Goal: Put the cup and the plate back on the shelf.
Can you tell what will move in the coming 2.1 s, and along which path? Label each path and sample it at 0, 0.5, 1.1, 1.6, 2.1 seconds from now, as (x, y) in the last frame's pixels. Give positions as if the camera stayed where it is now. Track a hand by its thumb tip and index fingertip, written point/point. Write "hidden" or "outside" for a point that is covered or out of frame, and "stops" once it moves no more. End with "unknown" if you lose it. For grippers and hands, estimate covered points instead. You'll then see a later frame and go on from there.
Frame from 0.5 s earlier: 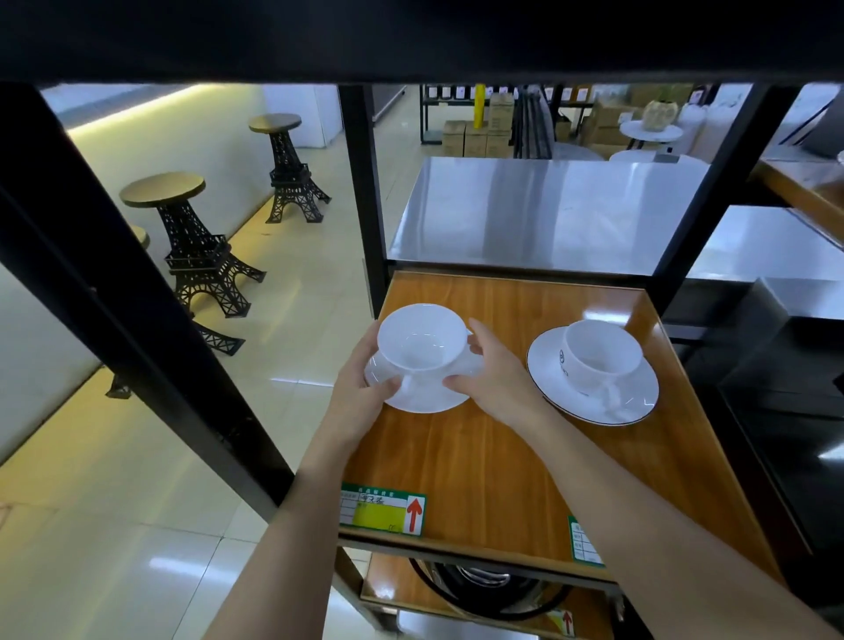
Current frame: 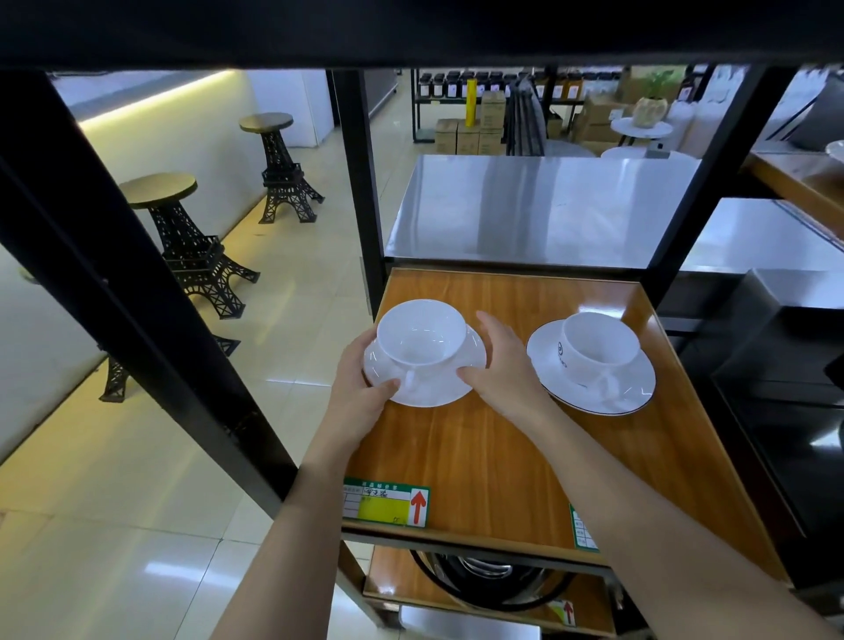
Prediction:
white cup and saucer: (423, 354) (423, 354) (435, 355) (449, 355) (448, 355)
left hand: (413, 373)/(389, 327) (376, 366)/(355, 345) (392, 368)/(388, 353) (403, 368)/(387, 346) (399, 369)/(382, 348)
right hand: (454, 366)/(474, 310) (484, 361)/(499, 353) (486, 374)/(487, 366) (494, 372)/(499, 370) (506, 376)/(520, 363)

